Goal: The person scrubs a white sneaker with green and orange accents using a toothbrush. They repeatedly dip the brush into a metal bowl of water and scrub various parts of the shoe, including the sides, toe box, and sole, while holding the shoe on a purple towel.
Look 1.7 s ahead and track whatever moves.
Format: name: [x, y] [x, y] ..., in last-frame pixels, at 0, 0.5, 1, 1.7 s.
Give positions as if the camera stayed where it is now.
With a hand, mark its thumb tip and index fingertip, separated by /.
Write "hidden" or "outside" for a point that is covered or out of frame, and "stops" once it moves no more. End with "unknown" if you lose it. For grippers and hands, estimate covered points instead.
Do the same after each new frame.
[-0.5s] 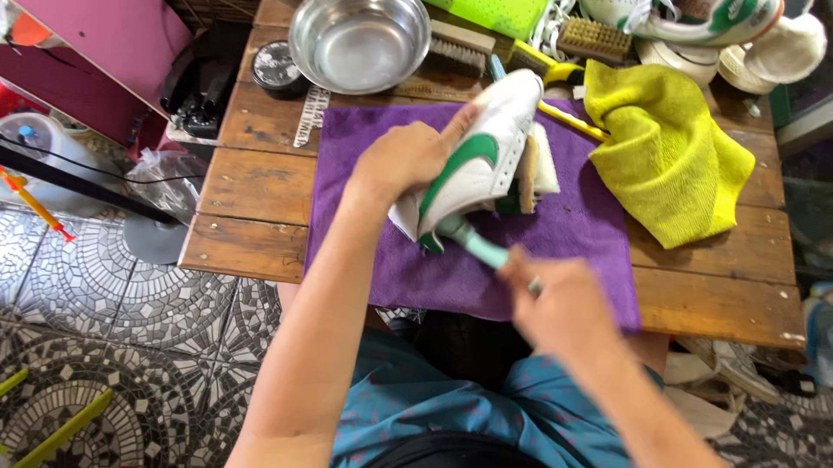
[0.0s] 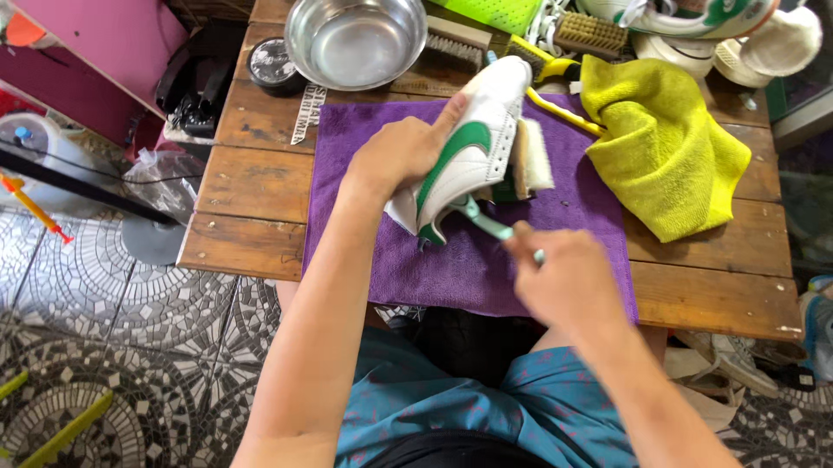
mint green scrubbing toothbrush: [493, 227] [501, 228] [499, 237] [518, 214]
right hand: [513, 253]/[504, 251] [531, 248]/[523, 234] [529, 244]/[517, 234] [534, 228]/[528, 219]

